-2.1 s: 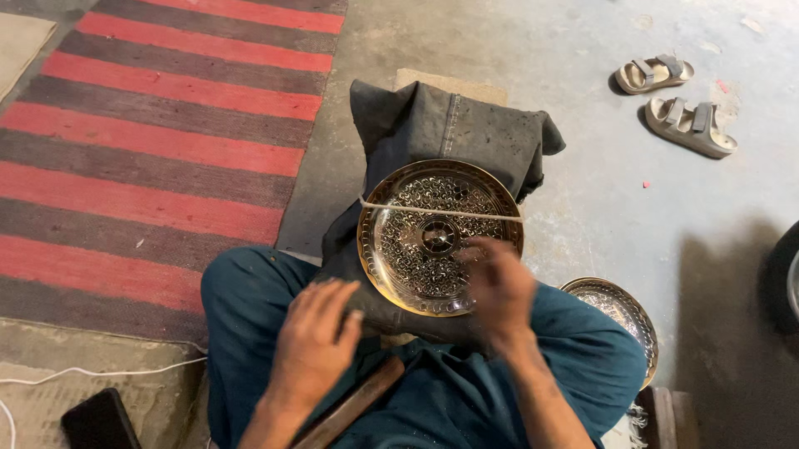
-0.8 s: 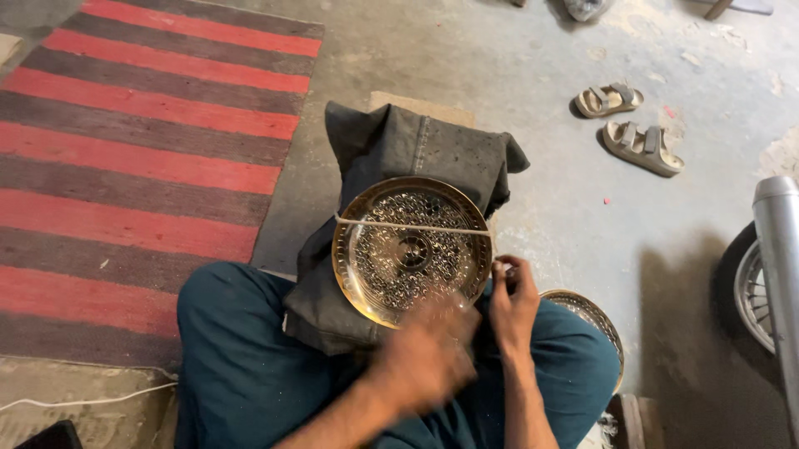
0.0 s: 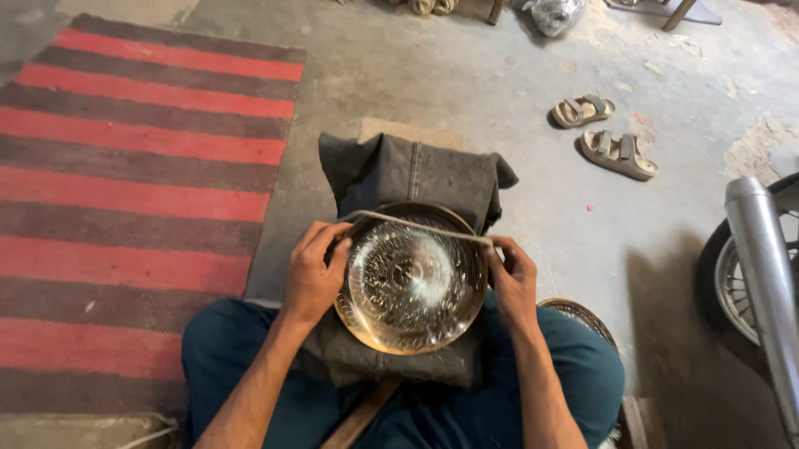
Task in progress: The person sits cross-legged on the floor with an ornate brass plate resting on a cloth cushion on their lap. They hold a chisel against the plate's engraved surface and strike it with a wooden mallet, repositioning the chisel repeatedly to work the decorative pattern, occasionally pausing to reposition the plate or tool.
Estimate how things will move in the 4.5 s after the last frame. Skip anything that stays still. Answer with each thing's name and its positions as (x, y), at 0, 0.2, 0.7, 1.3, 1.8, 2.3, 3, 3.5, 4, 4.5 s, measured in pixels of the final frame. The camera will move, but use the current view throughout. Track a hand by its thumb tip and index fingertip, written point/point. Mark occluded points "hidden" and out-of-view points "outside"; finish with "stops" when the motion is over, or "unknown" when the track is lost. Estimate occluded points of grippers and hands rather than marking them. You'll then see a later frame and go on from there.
dark wooden stick mallet: (360, 418) (360, 418) (360, 418) hidden hidden hidden hidden (385, 397) (278, 436) (281, 368)
small metal chisel: hidden hidden hidden hidden hidden hidden hidden (467, 314) (388, 303) (386, 293)
beige cord: (418, 227) (425, 232) (423, 254) (424, 251) (424, 258) stops
left hand: (346, 244)/(346, 228) (354, 226)/(349, 209) (368, 234)/(358, 242) (376, 239)/(366, 244) (367, 243)/(358, 246) (356, 236)/(360, 247) (347, 238)/(346, 232) (362, 410)/(353, 390) outside/(260, 424) (297, 410)/(272, 364)
right hand: (489, 249)/(484, 242) (491, 262)/(486, 255) (519, 236)/(509, 236) (422, 136)/(408, 117) (422, 148)/(416, 138) (501, 233)/(489, 238) (500, 246)/(488, 262) (483, 329)/(473, 309) (395, 319)/(386, 299) (392, 307)/(385, 285)

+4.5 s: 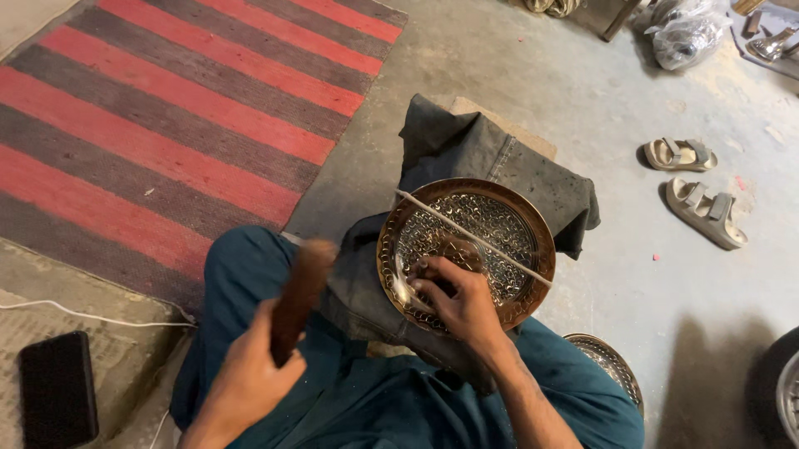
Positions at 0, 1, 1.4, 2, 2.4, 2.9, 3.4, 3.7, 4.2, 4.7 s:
dark wooden stick mallet: (297, 306) (332, 270) (326, 289) (339, 264) (331, 268) (328, 268) (326, 270) (341, 259) (321, 270) (310, 268)
left hand: (299, 351)/(289, 301) (325, 302)/(325, 236) (317, 323)/(326, 257) (329, 297)/(334, 224) (323, 288)/(342, 231) (317, 288)/(342, 234) (317, 282)/(340, 234) (326, 288)/(332, 228) (310, 279)/(342, 235) (304, 285)/(329, 234)

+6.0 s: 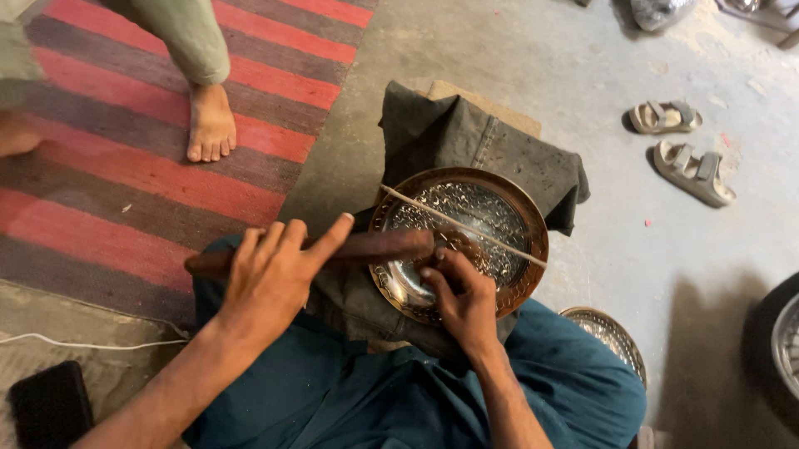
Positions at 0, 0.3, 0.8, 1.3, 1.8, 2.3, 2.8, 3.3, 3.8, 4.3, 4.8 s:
dark wooden stick mallet: (315, 253) (337, 265) (348, 255) (345, 255) (328, 258) (345, 252) (327, 258) (316, 250) (343, 253) (330, 247) (347, 251)
small metal chisel: (436, 258) (432, 262) (434, 263) (433, 266) (431, 273) (432, 265) (430, 272) (435, 263) (441, 269) (439, 277) (444, 266)
left hand: (299, 257)/(348, 212) (319, 297)/(337, 224) (328, 287)/(346, 215) (323, 271)/(354, 217) (313, 260)/(355, 223) (330, 274)/(348, 216) (311, 260)/(357, 223) (303, 260)/(341, 215) (322, 287)/(344, 222) (321, 244)/(377, 216) (325, 276)/(360, 211)
right hand: (425, 274)/(429, 253) (426, 276)/(431, 253) (426, 275)/(431, 256) (428, 273)/(433, 258) (429, 274)/(433, 258) (427, 276)/(429, 264) (426, 277)/(430, 263) (429, 272)/(431, 252) (432, 277)/(436, 260) (434, 280)/(438, 268) (434, 273)/(440, 252)

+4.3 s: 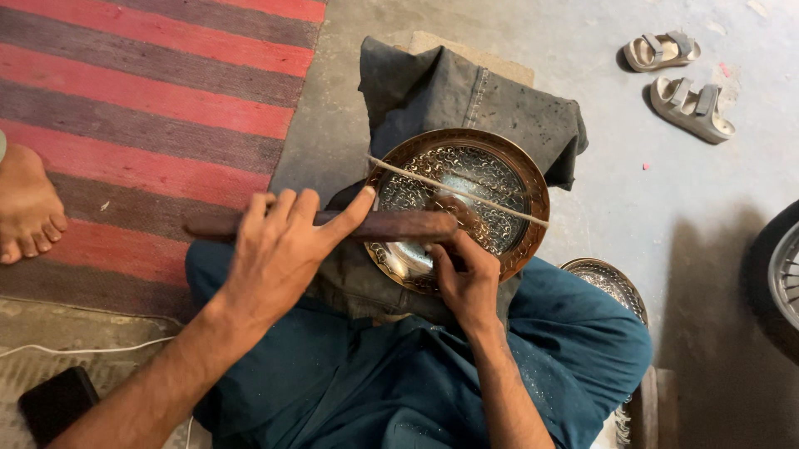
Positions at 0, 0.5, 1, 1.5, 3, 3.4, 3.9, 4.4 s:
dark wooden stick mallet: (322, 226) (340, 228) (356, 221) (328, 227) (320, 219) (331, 211) (338, 229) (352, 219)
small metal chisel: (438, 244) (442, 233) (440, 232) (438, 241) (433, 239) (440, 228) (445, 242) (441, 248)
left hand: (313, 224)/(368, 189) (322, 256)/(350, 185) (331, 250)/(359, 181) (319, 224)/(365, 187) (312, 219)/(359, 186) (314, 239)/(338, 178) (317, 255)/(348, 192) (336, 228)/(376, 180)

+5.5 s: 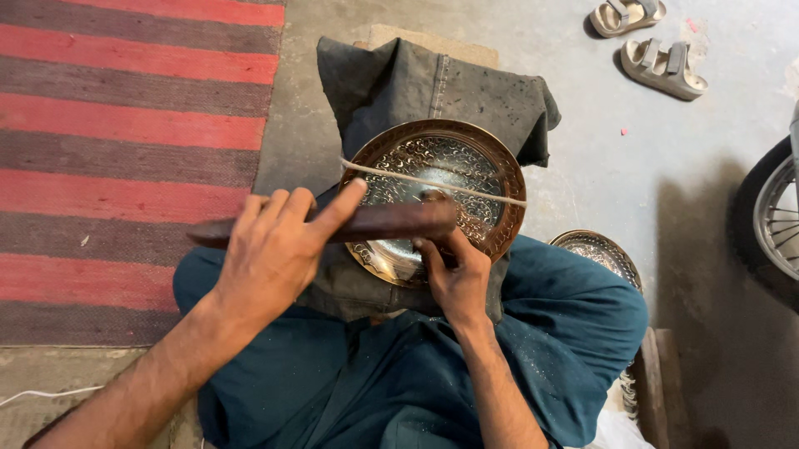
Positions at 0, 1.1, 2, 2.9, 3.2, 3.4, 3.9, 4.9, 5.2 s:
dark wooden stick mallet: (327, 226) (320, 226) (333, 215) (328, 212) (301, 212) (332, 223) (348, 215) (347, 214) (313, 218)
left hand: (312, 227)/(358, 181) (309, 225)/(353, 185) (307, 254)/(324, 189) (320, 217)/(382, 179) (300, 218)/(347, 176) (313, 248)/(354, 180) (325, 238)/(360, 175) (330, 238)/(361, 172) (312, 221)/(357, 184)

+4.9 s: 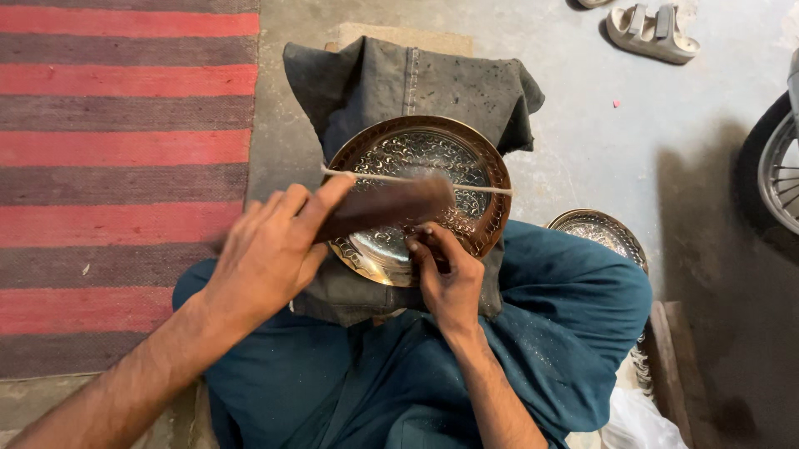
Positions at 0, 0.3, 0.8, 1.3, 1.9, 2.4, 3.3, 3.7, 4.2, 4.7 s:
dark wooden stick mallet: (337, 218) (304, 226) (287, 225) (296, 290) (311, 241) (310, 241) (313, 233) (316, 224) (296, 228) (323, 208)
small metal chisel: (424, 233) (423, 240) (427, 230) (424, 224) (413, 223) (412, 226) (411, 225) (410, 226) (411, 232) (408, 225)
left hand: (323, 244)/(346, 175) (305, 228)/(345, 187) (292, 219)/(332, 182) (310, 321)/(289, 281) (298, 283)/(289, 221) (294, 255)/(326, 187) (300, 254)/(323, 188) (303, 249)/(320, 185) (288, 230)/(327, 187) (310, 248)/(312, 174)
right hand: (417, 245)/(421, 230) (416, 244)/(421, 229) (421, 238)/(425, 219) (416, 238)/(414, 218) stops

